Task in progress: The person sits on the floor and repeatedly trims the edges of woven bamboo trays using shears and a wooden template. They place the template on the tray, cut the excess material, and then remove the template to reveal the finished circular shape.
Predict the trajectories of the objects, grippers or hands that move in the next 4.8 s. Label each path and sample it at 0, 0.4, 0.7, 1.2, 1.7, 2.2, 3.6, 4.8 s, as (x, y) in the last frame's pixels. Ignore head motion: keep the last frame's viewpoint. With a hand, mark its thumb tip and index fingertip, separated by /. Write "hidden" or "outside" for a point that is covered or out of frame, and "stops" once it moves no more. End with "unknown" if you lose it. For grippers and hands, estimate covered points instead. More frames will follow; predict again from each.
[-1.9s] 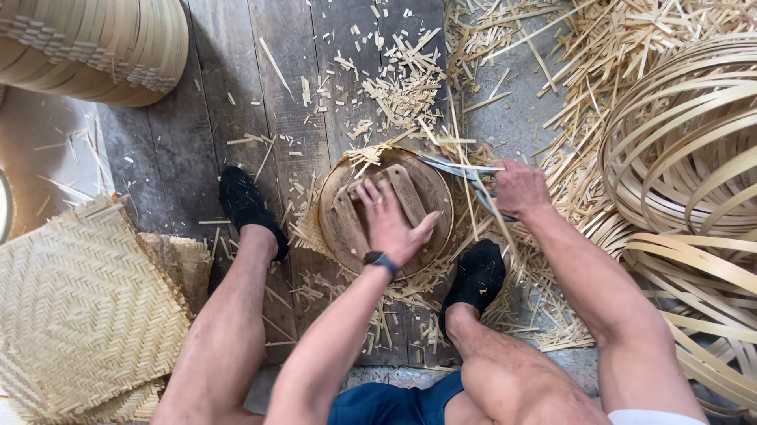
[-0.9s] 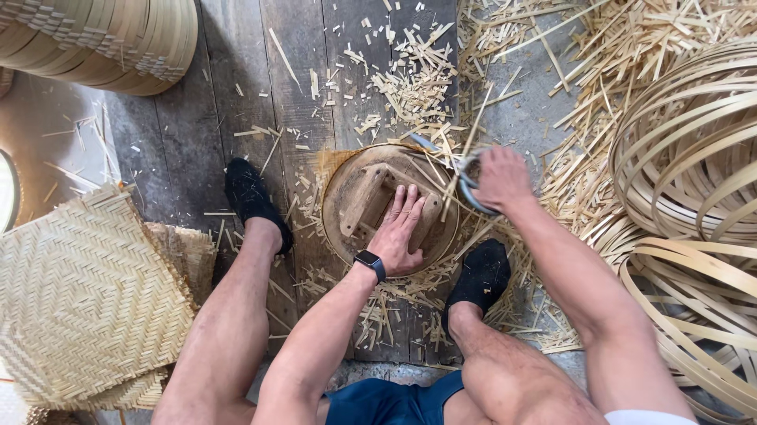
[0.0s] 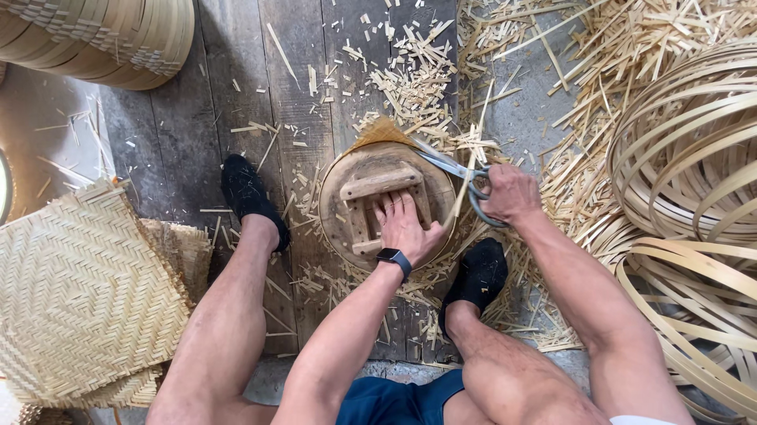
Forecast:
metal shears: (468, 177) (466, 172) (458, 167) (460, 164) (458, 163) (547, 147) (550, 162) (550, 162)
round wooden template with handle: (387, 208) (389, 208) (393, 204) (397, 205) (396, 208) (395, 206) (393, 214) (403, 191)
left hand: (436, 225)/(403, 190) (432, 236)/(407, 193) (431, 243)/(413, 196) (421, 258)/(419, 207) (403, 267)/(419, 216) (414, 184)/(414, 178) (361, 150)/(351, 151) (389, 248)/(384, 250)
right hand: (484, 188)/(497, 187) (490, 175)/(497, 173) (478, 173)/(492, 166) (484, 167)/(494, 163) (479, 169)/(500, 162) (534, 166)/(565, 146) (458, 220)/(461, 217) (472, 194)/(475, 194)

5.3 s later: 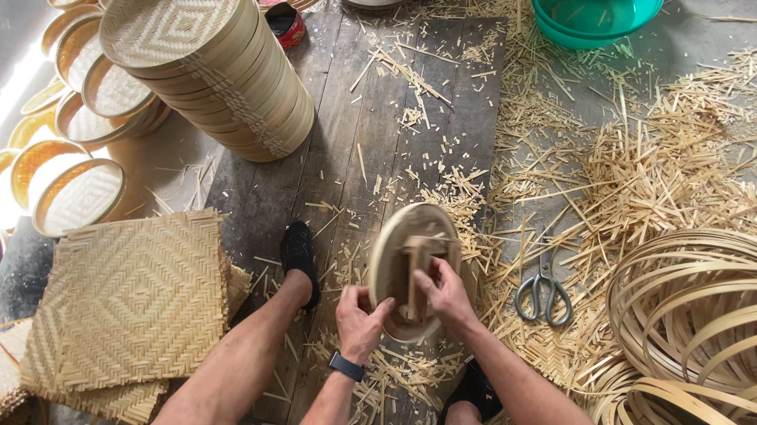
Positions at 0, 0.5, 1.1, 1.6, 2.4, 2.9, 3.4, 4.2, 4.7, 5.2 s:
round wooden template with handle: (420, 272) (479, 309) (471, 310) (485, 319) (437, 281) (414, 270) stops
round woven bamboo tray: (408, 272) (459, 283) (385, 251) (382, 165) (378, 56) stops
square woven bamboo mat: (140, 300) (140, 300) (140, 300) (140, 300) (140, 300) (137, 301) (88, 255) (423, 281) (424, 282) (459, 296)
left hand: (389, 302)/(373, 297) (459, 336)/(439, 293) (328, 258)/(339, 258) (375, 210)/(379, 208) (220, 287)/(191, 280) (230, 303)/(183, 293) (124, 288)/(108, 273) (361, 281)/(355, 276) (359, 282)/(348, 280) (441, 347)/(440, 345)
right hand: (419, 274)/(421, 260) (503, 278)/(475, 260) (531, 311)/(496, 291) (531, 334)/(521, 323) (497, 298)/(478, 290) (470, 321)/(453, 331) (481, 322)/(465, 327) (481, 293)/(485, 289) (450, 299)/(478, 273) (416, 325)/(422, 290)

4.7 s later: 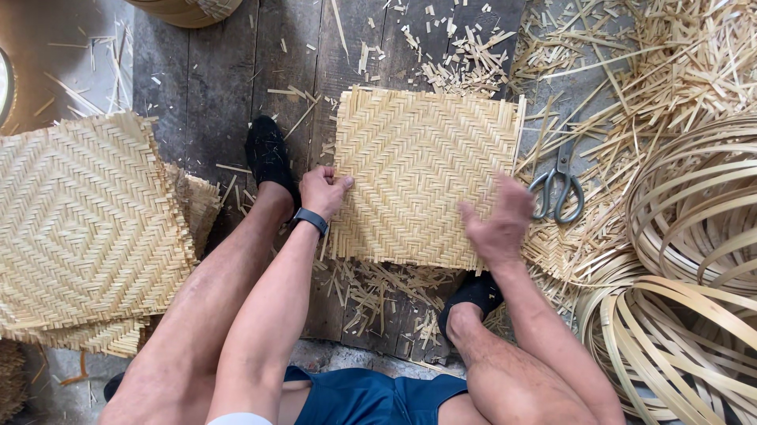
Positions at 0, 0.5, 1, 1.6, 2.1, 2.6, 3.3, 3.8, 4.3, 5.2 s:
square woven bamboo mat: (426, 177) (470, 198) (428, 180) (399, 162) (432, 165) stops
thin bamboo hoop: hidden hidden hidden outside outside (564, 164) (520, 192) (498, 183) (449, 148) (427, 165)
left hand: (350, 180)/(337, 177) (446, 261)/(446, 260) (354, 182)/(347, 175) (346, 168)/(328, 155) (419, 135)/(420, 122) (389, 113)/(412, 136) (348, 109)/(359, 140) (338, 108)/(354, 133) (328, 129)/(347, 138) (328, 149)/(335, 147)
right hand: (458, 203)/(496, 172) (416, 230)/(424, 192) (418, 230)/(429, 190) outside outside outside (697, 175)/(727, 88) (663, 172)/(690, 81) (578, 168)/(568, 145) (518, 181)/(525, 165)

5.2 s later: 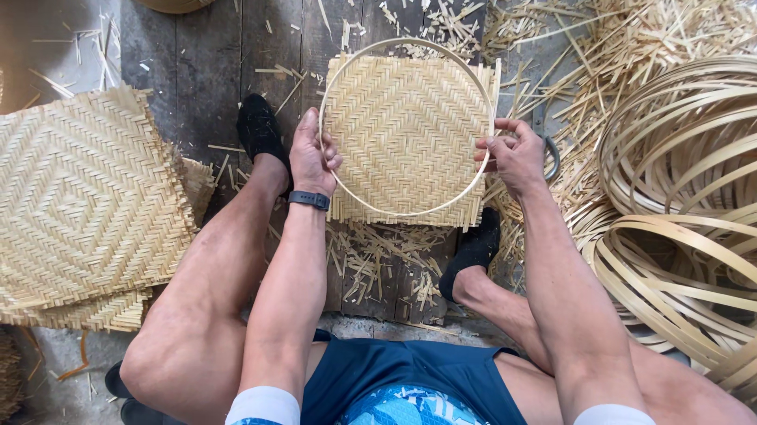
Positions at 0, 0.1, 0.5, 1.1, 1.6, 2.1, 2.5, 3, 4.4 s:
square woven bamboo mat: (409, 139) (409, 139) (409, 139) (409, 139) (409, 139) (409, 139) (409, 140) (408, 158) (403, 170)
thin bamboo hoop: (407, 128) (407, 128) (405, 133) (408, 134) (408, 134) (407, 128) (409, 141) (408, 153) (405, 164)
left hand: (313, 118)/(319, 116) (325, 127)/(322, 116) (330, 144)/(324, 132) (337, 147)/(332, 140) (336, 148)/(331, 142) (363, 88)/(352, 63) (395, 77)/(397, 75) (394, 88)/(387, 104) (336, 125)/(341, 146)
right hand: (489, 135)/(494, 121) (484, 141)/(489, 126) (476, 145)/(483, 128) (477, 147)/(483, 142) (478, 147)/(485, 141) (384, 189)/(393, 145) (376, 203)/(371, 171) (415, 92)/(416, 100) (363, 99)/(379, 107)

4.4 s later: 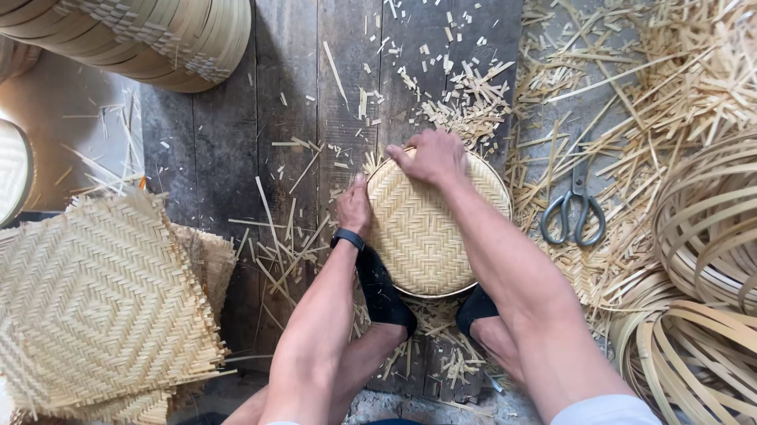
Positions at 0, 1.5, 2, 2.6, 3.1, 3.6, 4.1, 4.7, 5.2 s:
metal shears: (575, 207) (575, 207) (575, 207) (575, 207) (563, 207) (540, 244) (541, 218) (515, 216) (517, 206)
round wooden template with handle: hidden hidden (455, 233) (453, 244) (441, 240) (439, 222) stops
square woven bamboo mat: (433, 224) (414, 206) (447, 224) (445, 236) (432, 236) (430, 215) stops
thin bamboo hoop: (435, 222) (419, 213) (455, 234) (454, 244) (441, 240) (439, 222) stops
left hand: (358, 176)/(365, 192) (332, 196)/(346, 195) (352, 200)/(381, 194) (420, 249)/(399, 213) (481, 221)/(424, 198) (482, 240)/(465, 193) (473, 247)/(470, 196) (468, 257)/(482, 205) (449, 262)/(482, 217)
right hand: (387, 156)/(407, 155) (509, 197)/(487, 211) (558, 212)/(538, 199) (467, 240)/(476, 201) (547, 233)/(573, 220) (530, 255)/(553, 247) (536, 227)/(557, 232) (524, 234)/(535, 226) (523, 208)/(538, 212)

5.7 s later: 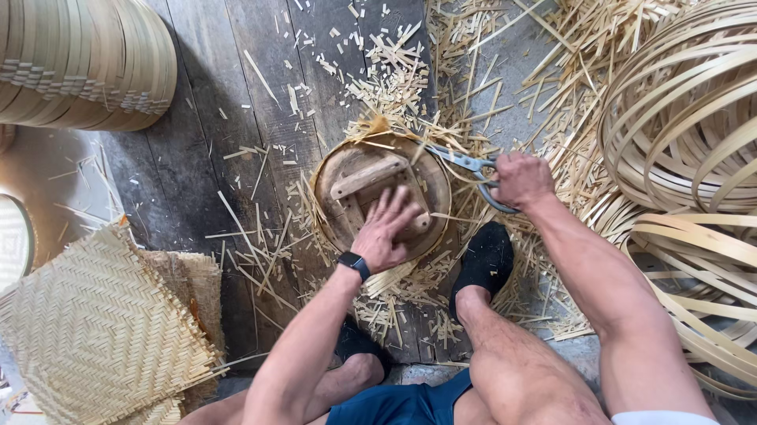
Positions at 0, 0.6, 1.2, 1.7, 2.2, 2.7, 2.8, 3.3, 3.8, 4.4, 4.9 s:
metal shears: (478, 170) (470, 171) (449, 160) (453, 165) (455, 166) (456, 164) (452, 159) (458, 166) (455, 168) (464, 166) (475, 170)
left hand: (404, 241)/(409, 188) (428, 233)/(399, 186) (420, 251)/(404, 198) (404, 264)/(408, 210) (433, 215)/(377, 181) (425, 236)/(396, 179) (421, 242)/(399, 182) (401, 253)/(409, 194) (432, 218)/(389, 188) (421, 240)/(394, 188) (407, 257)/(405, 201)
right hand: (495, 171)/(510, 176) (484, 173)/(498, 169) (478, 171)/(482, 159) (470, 179)/(487, 162) (468, 177)/(491, 163) (465, 168)/(488, 159) (466, 168)/(482, 161) (477, 167)/(486, 172) (476, 182)/(488, 166) (475, 168)/(493, 169) (495, 168)/(504, 171)

